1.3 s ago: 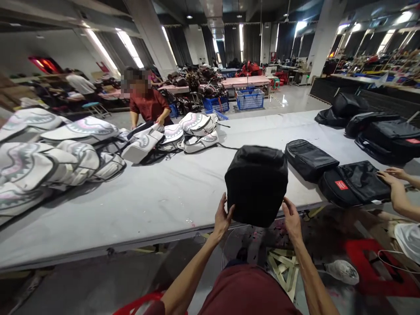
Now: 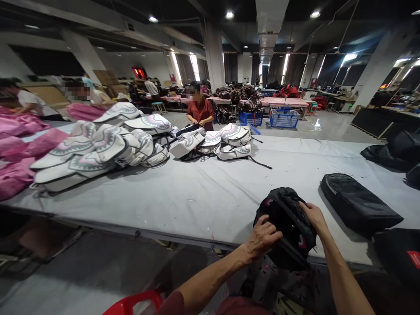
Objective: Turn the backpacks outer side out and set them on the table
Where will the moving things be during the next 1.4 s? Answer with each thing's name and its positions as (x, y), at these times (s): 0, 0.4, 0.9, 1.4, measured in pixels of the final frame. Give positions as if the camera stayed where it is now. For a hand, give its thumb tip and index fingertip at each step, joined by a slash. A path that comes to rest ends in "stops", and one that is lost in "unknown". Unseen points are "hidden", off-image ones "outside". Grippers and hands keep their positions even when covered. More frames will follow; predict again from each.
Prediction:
black backpack with pink shark mouth: (286, 227) (275, 233) (285, 224) (324, 276)
left hand: (277, 239)/(281, 236) (259, 280)/(270, 259) (277, 244)/(286, 232) (298, 297)/(307, 296)
right hand: (298, 201)/(301, 208) (291, 197)/(295, 196) (290, 218)/(293, 207) (358, 290)/(366, 288)

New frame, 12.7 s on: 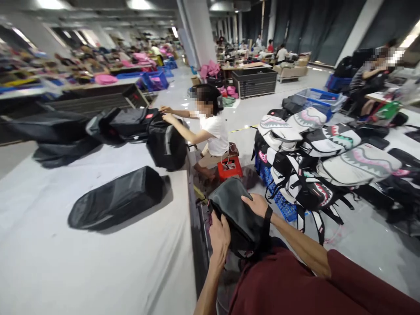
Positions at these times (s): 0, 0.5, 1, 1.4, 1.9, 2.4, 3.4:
black backpack with pink shark mouth: (238, 215) (271, 160) (341, 150) (320, 171) (321, 170) (316, 168) (313, 168)
left hand: (222, 215)/(215, 210) (256, 227)/(240, 211) (286, 217)/(268, 210) (307, 216)/(291, 208) (310, 219)/(300, 215) (308, 223)/(302, 220) (290, 225)/(282, 225)
right hand: (242, 196)/(249, 203) (318, 140)/(305, 151) (382, 156)/(376, 152) (345, 199)/(349, 191) (345, 183)/(342, 186) (339, 182)/(338, 189) (282, 159)/(285, 149)

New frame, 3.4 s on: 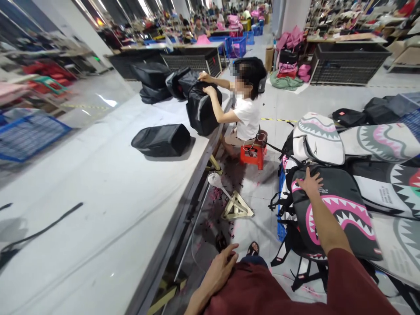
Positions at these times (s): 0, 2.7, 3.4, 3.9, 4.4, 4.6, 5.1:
black-lined backpack with grey zipper: (162, 140) (176, 201) (132, 201) (115, 215) (124, 215) (127, 215) (103, 223)
left hand: (237, 254)/(238, 246) (161, 220)/(158, 219) (114, 244)/(113, 242) (78, 254)/(70, 253) (89, 257)/(90, 256) (92, 257)/(87, 257) (80, 246)/(51, 257)
right hand: (297, 178)/(309, 169) (197, 189)/(203, 186) (161, 195)/(175, 192) (68, 212)/(75, 196) (85, 208)/(102, 193) (91, 205)/(108, 191) (66, 211)/(83, 200)

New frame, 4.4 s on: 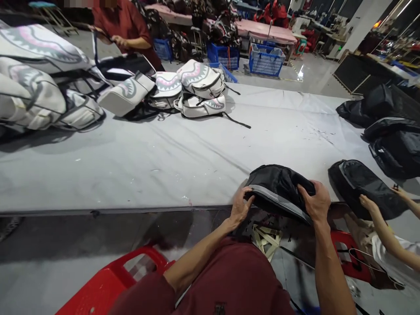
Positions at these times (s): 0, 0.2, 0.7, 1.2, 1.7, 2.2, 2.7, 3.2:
black-lined backpack with grey zipper: (279, 192) (280, 195) (276, 185) (268, 189) (277, 193) (287, 235) (339, 287) (366, 291)
left hand: (253, 196)/(251, 191) (254, 199)/(253, 193) (267, 195)/(262, 187) (241, 216)/(248, 212) unknown
right hand: (299, 185)/(308, 183) (302, 188)/(310, 186) (293, 175)/(301, 176) (290, 161)/(298, 161) (282, 194)/(287, 175) (320, 262)/(325, 250) outside (382, 295)/(374, 310)

